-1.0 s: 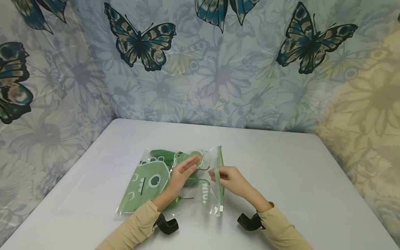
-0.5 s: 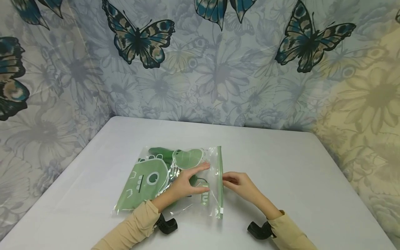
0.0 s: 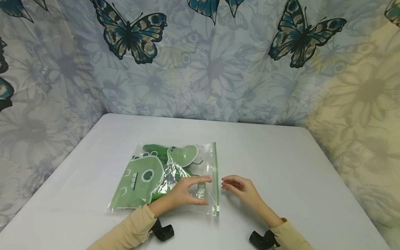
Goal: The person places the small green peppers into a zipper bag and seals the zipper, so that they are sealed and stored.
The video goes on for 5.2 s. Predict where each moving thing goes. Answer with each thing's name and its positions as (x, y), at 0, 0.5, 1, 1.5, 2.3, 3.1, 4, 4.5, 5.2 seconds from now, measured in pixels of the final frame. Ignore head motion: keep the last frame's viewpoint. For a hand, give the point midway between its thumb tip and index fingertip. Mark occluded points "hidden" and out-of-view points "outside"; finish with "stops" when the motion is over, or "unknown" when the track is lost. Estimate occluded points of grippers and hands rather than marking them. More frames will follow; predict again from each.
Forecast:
left hand: (215, 193) (216, 198) (217, 199) (217, 202) (217, 203) stops
right hand: (230, 184) (225, 200) (224, 211) (223, 213) (223, 212) (223, 206) (222, 199) (222, 197) (222, 193)

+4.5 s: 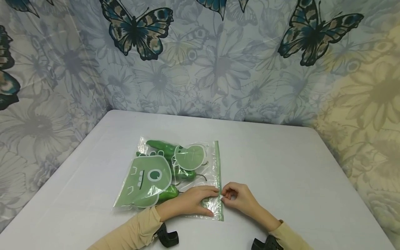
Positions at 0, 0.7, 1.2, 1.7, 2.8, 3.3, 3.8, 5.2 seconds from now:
right hand: (228, 198) (228, 194) (228, 189) (226, 181) (225, 175) (225, 171) (223, 166) (221, 154)

